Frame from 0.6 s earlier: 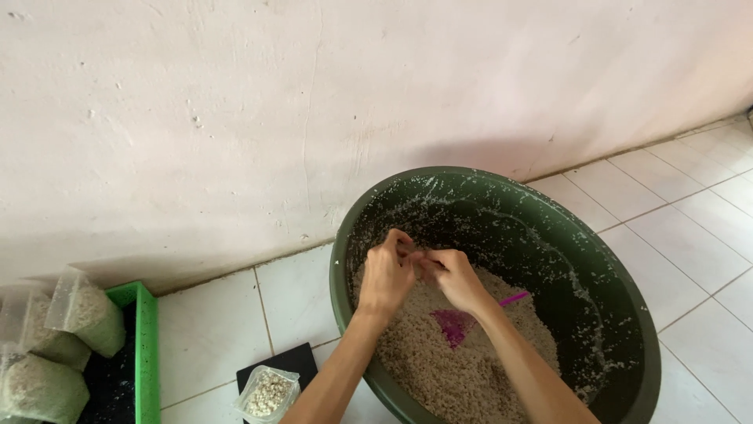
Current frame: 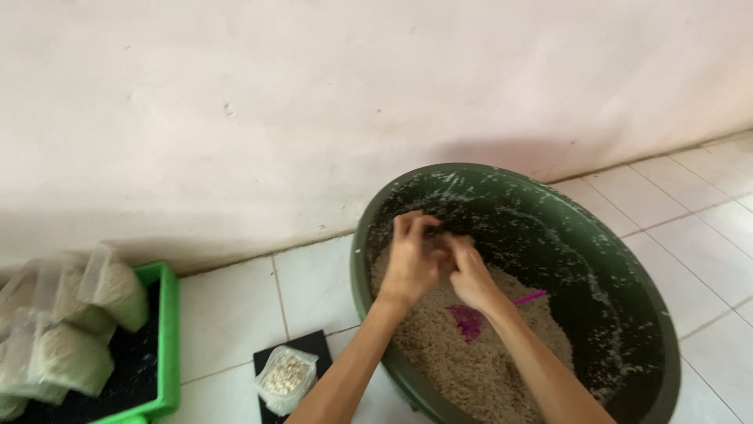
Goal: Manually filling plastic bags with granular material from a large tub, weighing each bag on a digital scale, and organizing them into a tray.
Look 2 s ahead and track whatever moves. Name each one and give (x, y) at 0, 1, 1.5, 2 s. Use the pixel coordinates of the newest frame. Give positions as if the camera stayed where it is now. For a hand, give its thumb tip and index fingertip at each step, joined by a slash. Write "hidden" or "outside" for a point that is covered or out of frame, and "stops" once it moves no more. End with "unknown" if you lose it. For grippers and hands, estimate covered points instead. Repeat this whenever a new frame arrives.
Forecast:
left hand: (444, 250)/(437, 226) (268, 397)/(268, 358) (259, 386)/(266, 374) (253, 389)/(262, 386)
right hand: (458, 274)/(434, 244) (322, 371)/(300, 358) (325, 360)/(317, 365) (322, 366)/(314, 365)

